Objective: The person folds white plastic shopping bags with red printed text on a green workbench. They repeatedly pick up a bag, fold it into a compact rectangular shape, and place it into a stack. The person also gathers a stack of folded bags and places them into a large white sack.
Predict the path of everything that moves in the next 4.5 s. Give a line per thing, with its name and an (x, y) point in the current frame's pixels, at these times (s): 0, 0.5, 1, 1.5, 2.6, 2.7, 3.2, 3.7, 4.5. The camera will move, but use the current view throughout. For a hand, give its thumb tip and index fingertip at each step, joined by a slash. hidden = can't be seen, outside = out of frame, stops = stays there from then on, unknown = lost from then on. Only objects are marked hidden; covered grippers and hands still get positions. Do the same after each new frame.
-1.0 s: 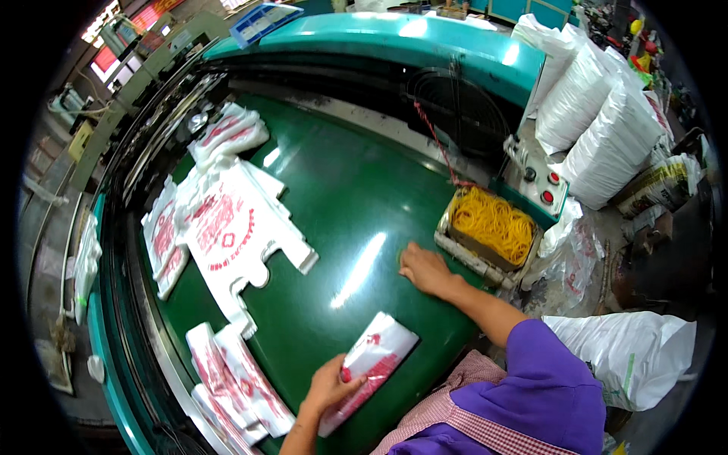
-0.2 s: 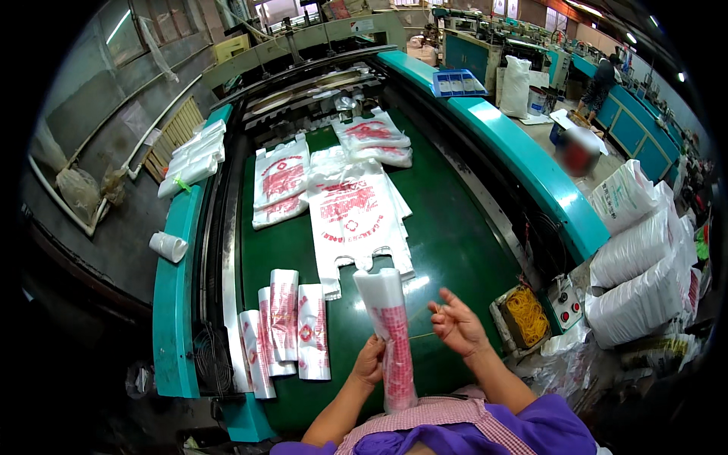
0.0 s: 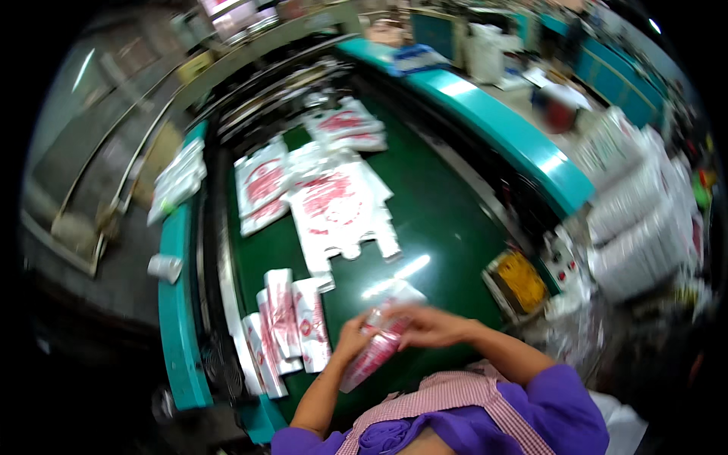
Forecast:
folded bundle of white bags with red print: (381, 338) (375, 299) (375, 299) (375, 299) hidden hidden hidden hidden hidden
left hand: (373, 325)/(370, 309) (514, 337)/(519, 329) (582, 342)/(582, 339) (614, 267)/(612, 264) (563, 207)/(557, 210) (551, 163)/(547, 164) (583, 115)/(585, 110) (598, 131)/(597, 131) (598, 127)/(598, 131)
right hand: (409, 343)/(386, 322) (572, 350)/(574, 339) (602, 360)/(602, 355) (642, 281)/(641, 275) (627, 147)/(629, 140) (624, 154)/(626, 149) (621, 160)/(621, 158) (616, 156)/(616, 156) (601, 144)/(601, 147)

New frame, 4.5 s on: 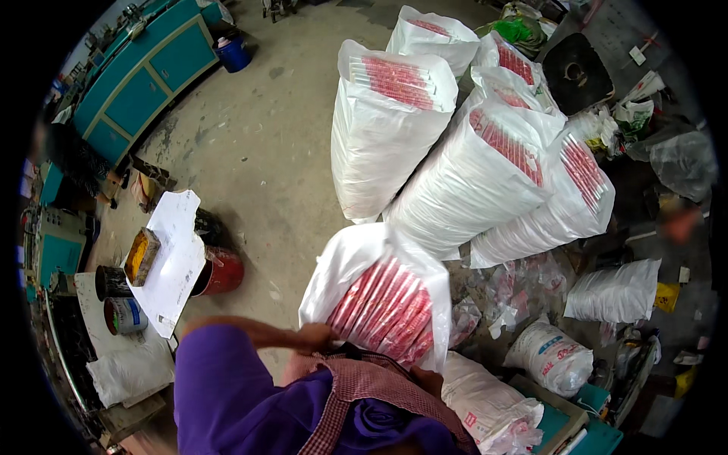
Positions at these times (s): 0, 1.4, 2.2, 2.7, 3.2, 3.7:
large white sack with green print, full of folded bags: (377, 296) hidden (409, 253) stops
left hand: (333, 349)/(336, 344) (214, 258)/(214, 253) (233, 170)/(229, 169) (236, 154)/(237, 157) (262, 91)/(256, 95) (320, 162)/(323, 168)
right hand: (407, 374)/(413, 374) (358, 143)/(363, 139) (284, 82)/(278, 83) (313, 58)/(311, 59) (302, 43)/(300, 45) (262, 88)/(261, 92)

